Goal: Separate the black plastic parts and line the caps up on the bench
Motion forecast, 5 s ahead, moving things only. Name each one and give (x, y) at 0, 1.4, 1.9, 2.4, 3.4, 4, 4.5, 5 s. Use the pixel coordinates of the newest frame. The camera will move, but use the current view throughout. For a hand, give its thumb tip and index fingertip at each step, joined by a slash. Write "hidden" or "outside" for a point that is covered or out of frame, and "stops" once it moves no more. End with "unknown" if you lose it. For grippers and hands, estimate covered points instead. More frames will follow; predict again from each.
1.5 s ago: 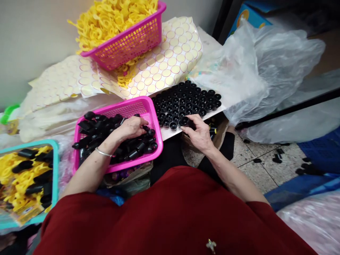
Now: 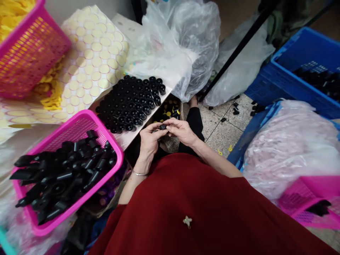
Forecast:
black plastic cap: (163, 127) (170, 132) (168, 130) (168, 130) (162, 97) stops
left hand: (168, 130)/(163, 125) (163, 117)/(164, 125) (154, 114)/(160, 124) (157, 116)/(161, 124) (154, 121)/(149, 113) (149, 118)/(143, 110) (157, 134)/(155, 126) (98, 166)/(99, 151)
right hand: (165, 128)/(161, 124) (170, 136)/(167, 129) (168, 133)/(165, 127) (168, 133)/(164, 126) (160, 102)/(160, 92) (146, 96)/(154, 83) (155, 102)/(163, 84) (153, 107)/(156, 89)

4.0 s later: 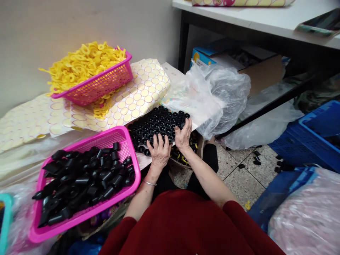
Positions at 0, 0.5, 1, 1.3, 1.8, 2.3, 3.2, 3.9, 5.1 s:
black plastic cap: hidden hidden hidden hidden (131, 175) (182, 176) (209, 213) (211, 181) (198, 132)
black plastic part: hidden hidden hidden hidden (116, 176) (171, 174) (182, 179) (191, 183) (179, 170)
left hand: (171, 145)/(167, 136) (177, 166)/(177, 157) (113, 178)/(118, 163) (112, 173)/(114, 158) (117, 174)/(119, 158) (171, 167)/(170, 163) (184, 162)/(189, 171) (193, 160)/(199, 173) (181, 170)/(182, 163)
right hand: (175, 127)/(185, 118) (182, 134)/(193, 120) (182, 141)/(187, 125) (176, 148)/(175, 136) (144, 178)/(140, 159) (189, 160)/(177, 166) (206, 218)/(200, 206) (211, 185)/(210, 176) (194, 133)/(195, 127)

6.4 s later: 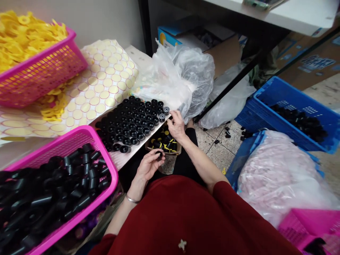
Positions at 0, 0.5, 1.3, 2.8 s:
black plastic cap: (166, 110) (172, 114) (169, 134) hidden
black plastic part: (159, 155) (161, 152) hidden (164, 133)
left hand: (161, 154)/(163, 150) (165, 146)/(166, 147) (170, 136)/(170, 133) (165, 138)/(162, 133)
right hand: (169, 118)/(167, 112) (171, 115)/(172, 111) (167, 135)/(164, 130) (166, 135)/(162, 131)

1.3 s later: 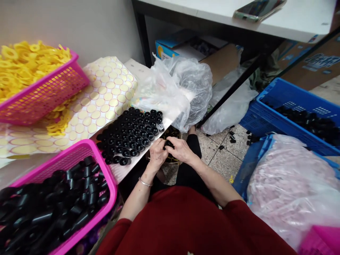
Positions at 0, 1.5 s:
left hand: (170, 147)/(169, 143) (164, 149)/(161, 144)

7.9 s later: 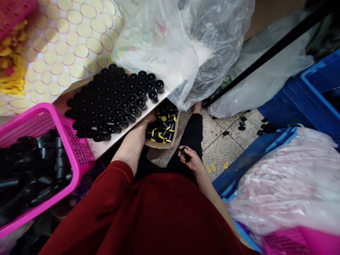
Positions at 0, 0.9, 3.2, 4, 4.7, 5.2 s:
black plastic part: (185, 154) (184, 159) (183, 166) (158, 170) (149, 169) (144, 164)
black plastic piece: hidden hidden hidden (139, 169) (127, 165) outside
left hand: (159, 116)/(156, 111) (163, 140)/(164, 138) (161, 121)/(159, 118) (136, 169)/(142, 163) (119, 157)/(130, 159) outside
right hand: (184, 149)/(180, 147) (180, 153)/(180, 149) (178, 162)/(180, 155) (167, 151)/(150, 156) (147, 172)/(149, 159) (143, 165)/(146, 156)

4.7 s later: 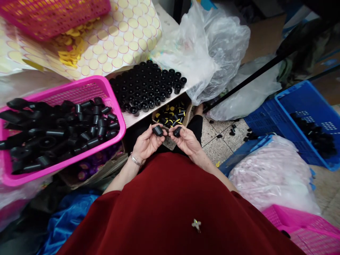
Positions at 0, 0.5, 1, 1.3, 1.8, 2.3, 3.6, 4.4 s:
black plastic part: (177, 132) (169, 132) (171, 132) (173, 132) (171, 133) (170, 132) (204, 133) (187, 97)
black plastic piece: (158, 130) (72, 132) hidden hidden hidden hidden hidden hidden
black plastic piece: hidden hidden hidden hidden hidden (86, 114) (186, 133) (165, 127)
left hand: (152, 123)/(161, 126) (88, 134)/(84, 125) (93, 120)/(85, 122) (96, 125)/(94, 115) (82, 115)/(77, 109) (89, 120)/(85, 118) (196, 119)/(189, 123) (168, 110)/(173, 120)
right hand: (179, 129)/(175, 128) (171, 130)/(170, 129) (172, 129)/(171, 128) (173, 130)/(173, 128) (171, 131)/(171, 130) (169, 130)/(169, 129) (196, 134)/(206, 129) (183, 99)/(186, 91)

